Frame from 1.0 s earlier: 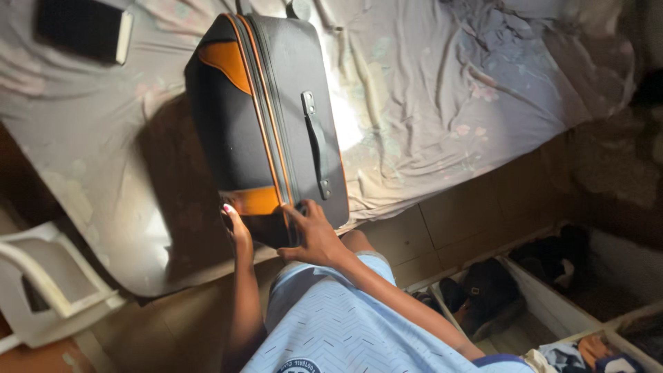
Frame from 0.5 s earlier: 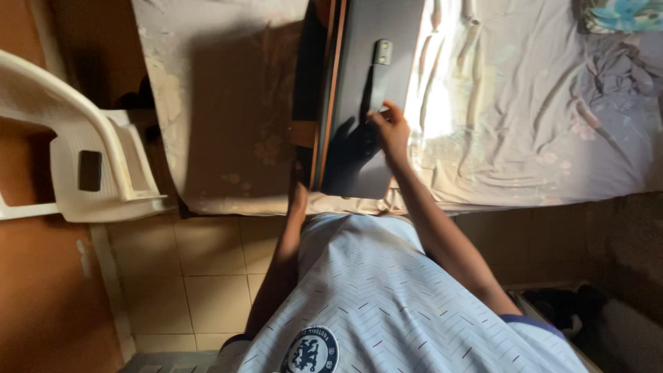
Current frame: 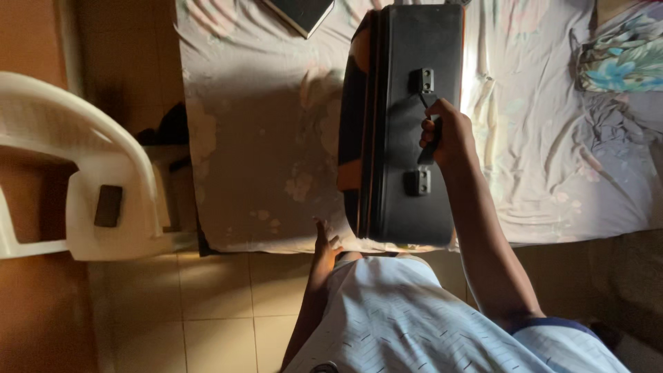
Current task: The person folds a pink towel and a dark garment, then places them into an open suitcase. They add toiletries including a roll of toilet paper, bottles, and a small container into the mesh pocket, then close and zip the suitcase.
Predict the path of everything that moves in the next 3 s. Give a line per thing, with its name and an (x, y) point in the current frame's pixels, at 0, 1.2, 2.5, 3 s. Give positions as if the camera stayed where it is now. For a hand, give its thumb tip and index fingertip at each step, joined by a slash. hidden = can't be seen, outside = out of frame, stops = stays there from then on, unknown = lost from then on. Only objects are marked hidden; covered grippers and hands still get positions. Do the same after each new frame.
dark suitcase with orange trim: (402, 126) (418, 134) (409, 142) (409, 142)
left hand: (318, 220)/(324, 219) (352, 179)/(352, 178) (346, 200)/(344, 197) (361, 229)/(360, 229)
right hand: (433, 107)/(434, 112) (464, 151)/(472, 149) (438, 262)/(442, 251) (384, 227)/(380, 222)

